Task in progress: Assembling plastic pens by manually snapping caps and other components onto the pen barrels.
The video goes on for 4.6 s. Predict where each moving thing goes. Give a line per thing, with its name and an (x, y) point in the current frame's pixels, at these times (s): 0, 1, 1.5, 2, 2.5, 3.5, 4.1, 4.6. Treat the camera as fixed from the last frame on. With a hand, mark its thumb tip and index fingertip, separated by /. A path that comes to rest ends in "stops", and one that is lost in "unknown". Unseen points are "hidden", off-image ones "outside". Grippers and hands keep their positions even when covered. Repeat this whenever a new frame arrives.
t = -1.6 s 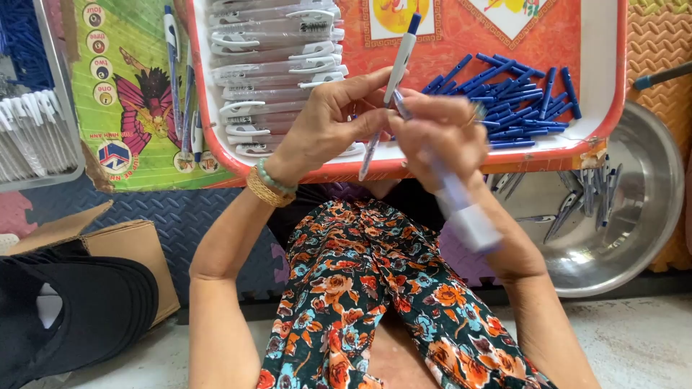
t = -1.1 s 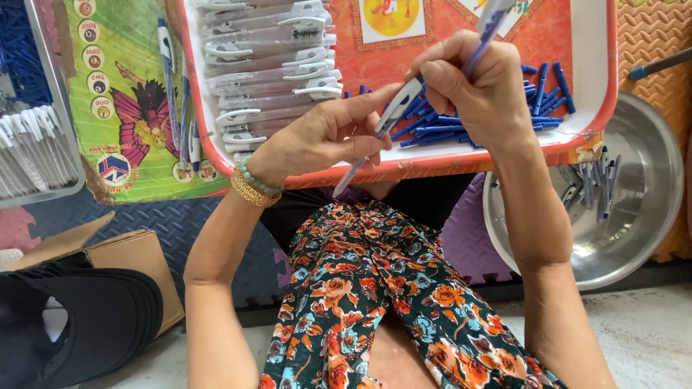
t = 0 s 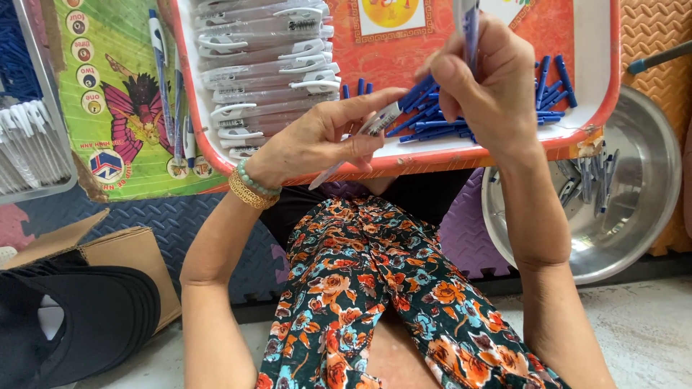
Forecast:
white and blue click pen: (470, 38) (535, 37) (503, 70) (469, 60) (460, 53) (517, 43) (534, 37) (557, 34)
clear pen barrel with white clip: (355, 145) (381, 103) (380, 105) (375, 97) (323, 50) (353, 74) (325, 74) (313, 60)
blue plastic pen plunger: (416, 93) (461, 72) hidden hidden hidden hidden hidden hidden
thin blue ink refill: hidden hidden hidden hidden hidden (432, 76) (429, 75) (444, 59)
left hand: (381, 145)/(406, 89) (377, 112)/(391, 84) (375, 115)/(385, 90) (372, 90)/(394, 88) (398, 55)/(378, 70) (341, 65)/(353, 56) (291, 64)/(319, 52) (309, 56)/(330, 27)
right hand: (434, 51)/(447, 67) (482, 55)/(482, 65) (465, 101)/(482, 98) (437, 91)/(413, 93) (417, 86)/(401, 71) (465, 68)/(451, 73) (481, 66)/(464, 80) (503, 51)/(491, 70)

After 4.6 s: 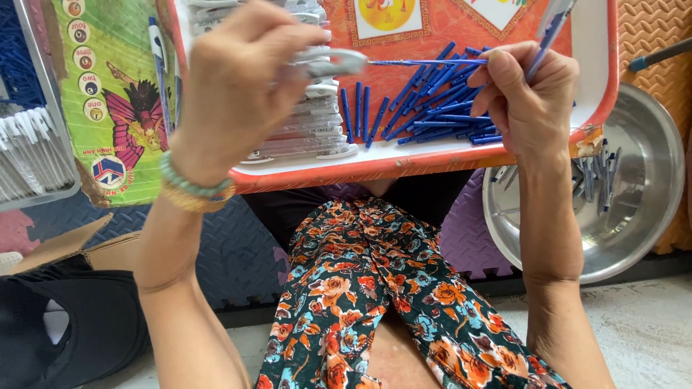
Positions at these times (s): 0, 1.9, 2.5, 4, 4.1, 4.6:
white and blue click pen: (548, 35) outside (501, 4) (516, 51) (535, 51) (573, 92)
clear pen barrel with white clip: (308, 65) (272, 35) (260, 27) hidden hidden hidden
clear pen barrel with white clip: (161, 78) (161, 78) (161, 78) (148, 84) (134, 78) (295, 115)
blue plastic pen plunger: (152, 21) (152, 21) hidden (134, 19) (111, 3) (286, 20)
left hand: (304, 61)/(324, 32) (286, 59)/(288, 23) (270, 37)/(268, 11) (159, 99)/(149, 71) (152, 100)/(136, 64) (309, 129)/(315, 95)
right hand: (496, 53)/(485, 71) outside (490, 28)/(494, 17) (489, 71)/(483, 52) (502, 67)/(494, 52) (574, 100)/(491, 117)

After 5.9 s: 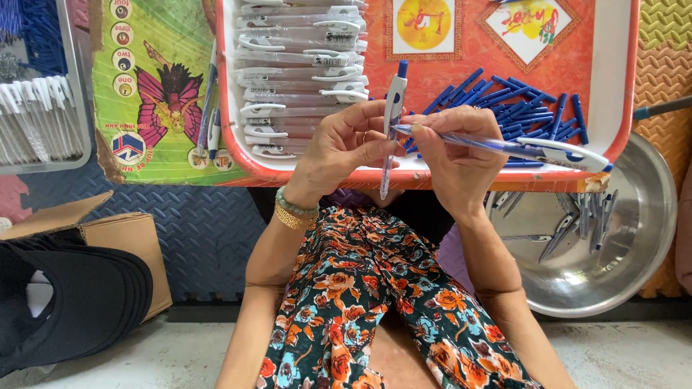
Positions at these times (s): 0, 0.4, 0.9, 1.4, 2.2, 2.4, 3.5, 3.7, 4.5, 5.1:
white and blue click pen: (503, 147) (503, 152) (465, 200) (553, 88) (498, 65) (484, 70) (458, 89) (456, 85) (468, 85) (489, 79)
clear pen barrel with white clip: (391, 132) (390, 134) (395, 134) (392, 151) (398, 170) (398, 175) (395, 187) (396, 188) (398, 190) (398, 197)
blue plastic pen plunger: (402, 69) (399, 73) (407, 68) (424, 89) hidden hidden hidden hidden hidden (442, 141)
left hand: (393, 146)/(400, 103) (398, 149)/(403, 103) (402, 150)/(401, 104) (393, 164)/(410, 117) (395, 184)/(420, 127) (395, 189)/(421, 124) (389, 201)/(416, 130) (391, 201)/(419, 131) (394, 200)/(423, 132) (392, 204)/(427, 137)
right hand: (415, 128)/(437, 128) (417, 126)/(439, 128) (402, 139)/(415, 149) (470, 88)/(448, 89) (445, 95)/(434, 109) (435, 98)/(431, 116) (425, 123)/(417, 125) (425, 123)/(422, 124) (427, 123)/(427, 124) (451, 116)/(443, 114)

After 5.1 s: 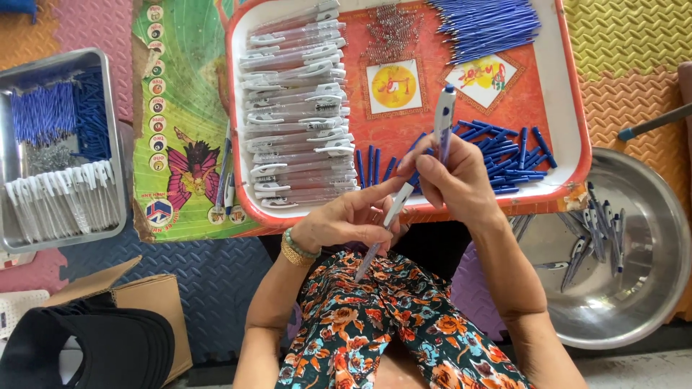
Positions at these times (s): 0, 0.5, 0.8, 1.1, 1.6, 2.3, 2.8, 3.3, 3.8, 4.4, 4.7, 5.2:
white and blue click pen: (444, 125) (466, 111) (469, 115) (466, 118) (482, 107) (443, 139) (471, 131) (432, 140) (473, 122) (493, 123) (503, 127) (506, 126)
clear pen barrel with white clip: (383, 229) (373, 214) (378, 195) (374, 185) (368, 182) (356, 173) (358, 167) (342, 150) (366, 155) (362, 155) (360, 156) (356, 156)
blue plastic pen plunger: (414, 178) (423, 168) (425, 164) (428, 151) (437, 146) hidden hidden hidden hidden hidden hidden hidden
left hand: (383, 238)/(405, 177) (380, 220)/(401, 170) (382, 204)/(396, 175) (379, 196)/(389, 170) (378, 190)/(387, 159) (364, 180)/(369, 159) (363, 170)/(368, 159) (374, 153)/(373, 167) (360, 149)/(361, 150) (360, 159)/(373, 144) (360, 162)/(371, 145) (360, 162)/(367, 145)
right hand: (419, 158)/(413, 156) (430, 151)/(425, 148) (429, 145)/(421, 152) (428, 150)/(419, 148) (444, 138)/(443, 131) (434, 161)/(434, 153) (437, 151)/(420, 151) (407, 153)/(388, 151) (425, 152)/(419, 156) (453, 145)/(441, 150) (460, 143)/(453, 152) (461, 141)/(455, 152)

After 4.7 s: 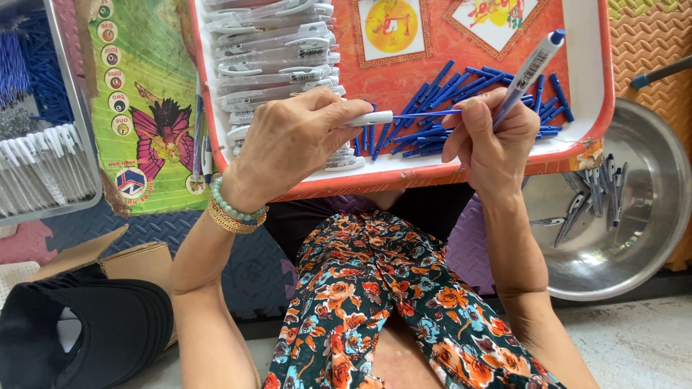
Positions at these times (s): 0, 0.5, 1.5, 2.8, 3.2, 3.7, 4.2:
white and blue click pen: (524, 82) (527, 81) (531, 85) (547, 84) (545, 78) (551, 70) (567, 59)
thin blue ink refill: (428, 113) (426, 113) (429, 117) (434, 117) (439, 117) (444, 115) (464, 106)
left hand: (355, 126)/(367, 107) (355, 127)/(363, 106) (361, 125)/(378, 108) (372, 122)/(369, 116) (369, 125)/(374, 123) (377, 129)/(372, 124) (374, 124)/(366, 126)
right hand: (472, 102)/(462, 113) (472, 101)/(464, 113) (474, 108)/(465, 112) (481, 109)/(477, 117) (493, 99)/(482, 109) (495, 98)/(483, 116) (522, 74)/(507, 106)

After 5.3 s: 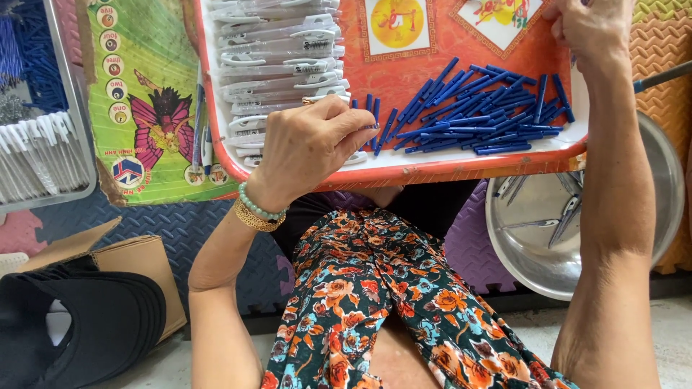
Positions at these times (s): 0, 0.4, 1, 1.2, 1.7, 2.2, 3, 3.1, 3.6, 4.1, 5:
white and blue click pen: (588, 19) (593, 5) (440, 106) (428, 109) (463, 88) (492, 90) (454, 101) (448, 102) (436, 103) (433, 106) (445, 105)
clear pen barrel with white clip: hidden hidden hidden hidden hidden (236, 72) (334, 143) (334, 144) (292, 149) stops
thin blue ink refill: (511, 26) outside (510, 2) (503, 3) stops
small metal spring: (374, 126) (374, 127) (394, 136) (402, 133) (419, 127) (434, 121) hidden hidden hidden hidden (429, 118)
left hand: (375, 126)/(366, 125) (376, 127)/(366, 126) (391, 136)/(391, 132) (388, 138)/(388, 135) (331, 116)/(339, 87) (227, 47)/(198, 36) (338, 138)/(359, 137) (338, 145)/(355, 142) (339, 157)/(350, 147) (330, 142)/(335, 116) (198, 118)/(191, 97)
right hand: outside/(549, 17) outside/(561, 23) (399, 142)/(408, 118) (395, 133)/(400, 123) (422, 120)/(426, 120) (449, 117)/(455, 123) (437, 121)/(440, 113) (437, 119)/(436, 111) (431, 118)/(434, 112) (428, 121)/(439, 113) (428, 119)/(443, 109)

